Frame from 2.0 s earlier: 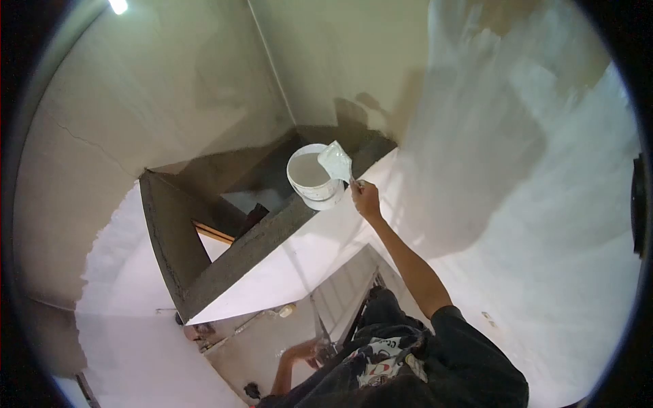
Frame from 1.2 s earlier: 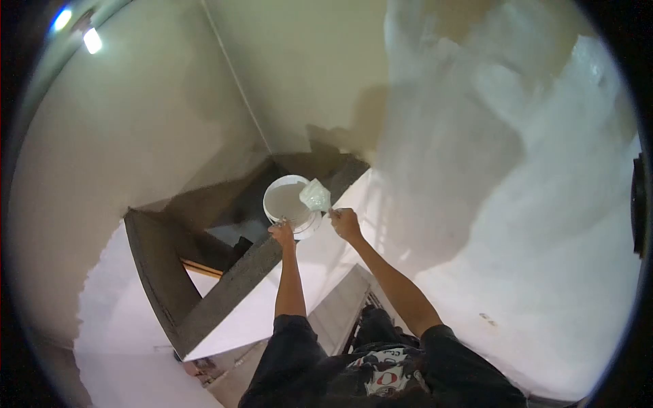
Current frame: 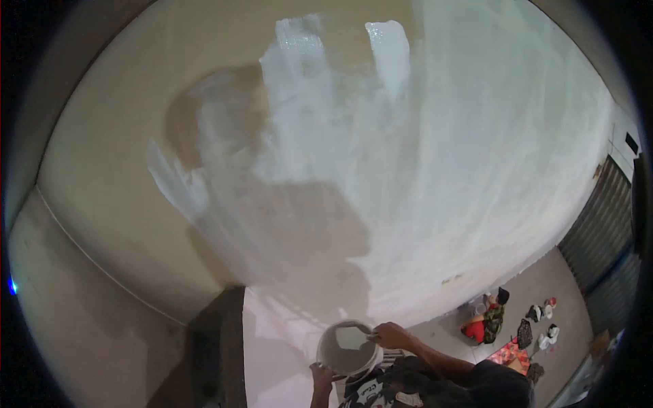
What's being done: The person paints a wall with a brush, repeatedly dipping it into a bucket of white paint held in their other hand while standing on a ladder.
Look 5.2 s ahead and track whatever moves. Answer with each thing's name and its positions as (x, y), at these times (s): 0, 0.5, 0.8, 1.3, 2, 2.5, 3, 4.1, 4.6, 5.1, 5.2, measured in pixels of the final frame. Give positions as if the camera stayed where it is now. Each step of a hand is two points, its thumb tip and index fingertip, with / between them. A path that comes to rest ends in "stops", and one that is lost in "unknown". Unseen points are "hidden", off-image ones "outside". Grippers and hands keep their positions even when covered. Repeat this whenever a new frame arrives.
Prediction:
white paint bucket: (348, 350) (380, 340) (378, 350) (360, 356) (339, 367) (336, 366) (347, 362) (362, 360) (375, 358) hidden hidden
wide paintbrush: (354, 338) (384, 333) (383, 339) (372, 343) (350, 362) (356, 351) (356, 358) outside (436, 62) (427, 142) (424, 110)
left hand: (331, 367)/(321, 364) (358, 355)/(347, 349) (358, 363)/(344, 357) (348, 373)/(342, 368) (341, 384)/(331, 375) (335, 385)/(327, 377) (341, 383)/(332, 379) (349, 380)/(339, 373) (349, 373)/(342, 368) stops
right hand: (370, 340)/(375, 337) (398, 338)/(404, 337) (397, 345)/(403, 344) (385, 344)/(389, 340) (361, 365)/(361, 362) (386, 355)/(384, 348) (383, 364)/(382, 357) outside/(460, 0) (461, 81)/(451, 84) (439, 152)/(441, 152) (442, 120)/(442, 118)

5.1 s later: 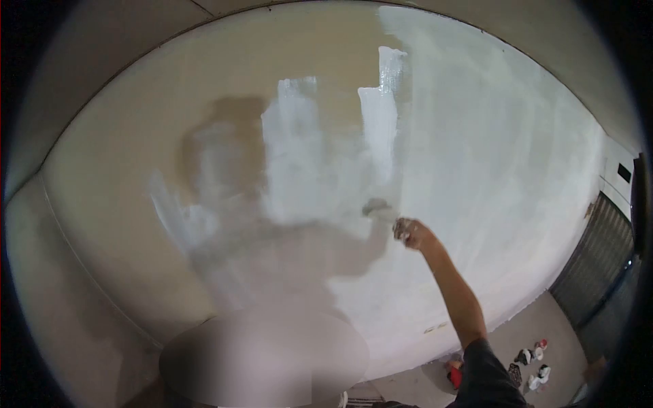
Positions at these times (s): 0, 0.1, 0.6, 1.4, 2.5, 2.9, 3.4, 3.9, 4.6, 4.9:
white paint bucket: hidden hidden hidden (317, 397) (315, 396) (313, 395) (314, 394) (324, 402) stops
wide paintbrush: (386, 213) (382, 186) (393, 34) (380, 233) (362, 236) (362, 255) (363, 128) (407, 189) (403, 253) (415, 174)
left hand: outside/(302, 406) (306, 407)/(303, 404) (307, 402)/(303, 397) (309, 407)/(303, 400) outside/(303, 404) outside/(301, 404) outside/(298, 403) outside outside outside
right hand: (396, 223)/(398, 223) (398, 195)/(398, 193) (406, 41)/(406, 41) (392, 239)/(391, 245) (367, 252)/(365, 269) (367, 263)/(365, 265) (378, 137)/(375, 140) (414, 210)/(412, 228) (405, 258)/(401, 270) (425, 193)/(420, 211)

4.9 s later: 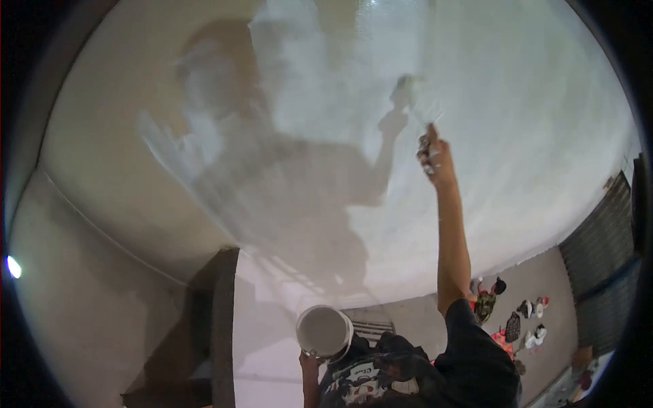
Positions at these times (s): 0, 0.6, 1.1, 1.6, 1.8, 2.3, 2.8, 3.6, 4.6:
wide paintbrush: (421, 101) (390, 193) (375, 180) (357, 2) (360, 50) (367, 211) (362, 169) (370, 197) (332, 52)
left hand: (315, 350)/(312, 343) (301, 337)/(297, 334) (301, 336)/(297, 334) (307, 338)/(303, 335) (310, 339)/(305, 336) (313, 344)/(307, 342) (314, 348)/(308, 347) stops
right hand: (432, 126)/(426, 145) (397, 207)/(397, 223) (383, 189)/(381, 189) (378, 29)/(379, 53) (371, 75)/(374, 97) (371, 220)/(373, 233) (368, 178)/(367, 183) (375, 212)/(378, 227) (350, 65)/(348, 83)

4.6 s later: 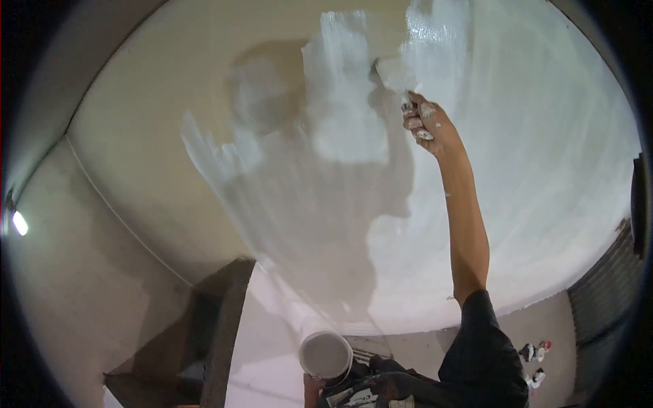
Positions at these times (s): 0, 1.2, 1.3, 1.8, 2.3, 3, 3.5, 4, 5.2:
white paint bucket: (325, 357) (274, 357) (272, 360) (283, 370) (278, 372) (279, 373) (279, 373) (280, 373) (296, 374)
wide paintbrush: (398, 76) (414, 229) (415, 212) (445, 103) (419, 275) (383, 154) outside (388, 185) (338, 112)
left hand: (320, 373)/(313, 372) (274, 377)/(268, 372) (271, 379)/(266, 374) (278, 387)/(274, 382) (272, 389)/(273, 387) (272, 390)/(276, 387) (274, 393)/(275, 390) (277, 392)/(274, 388) (289, 390)/(285, 387)
right hand: (413, 91)/(409, 108) (416, 235)/(414, 237) (421, 219)/(419, 223) (448, 130)/(445, 149) (422, 273)/(421, 280) (398, 168)/(392, 174) (397, 18)/(389, 33) (387, 208)/(387, 226) (345, 137)/(344, 159)

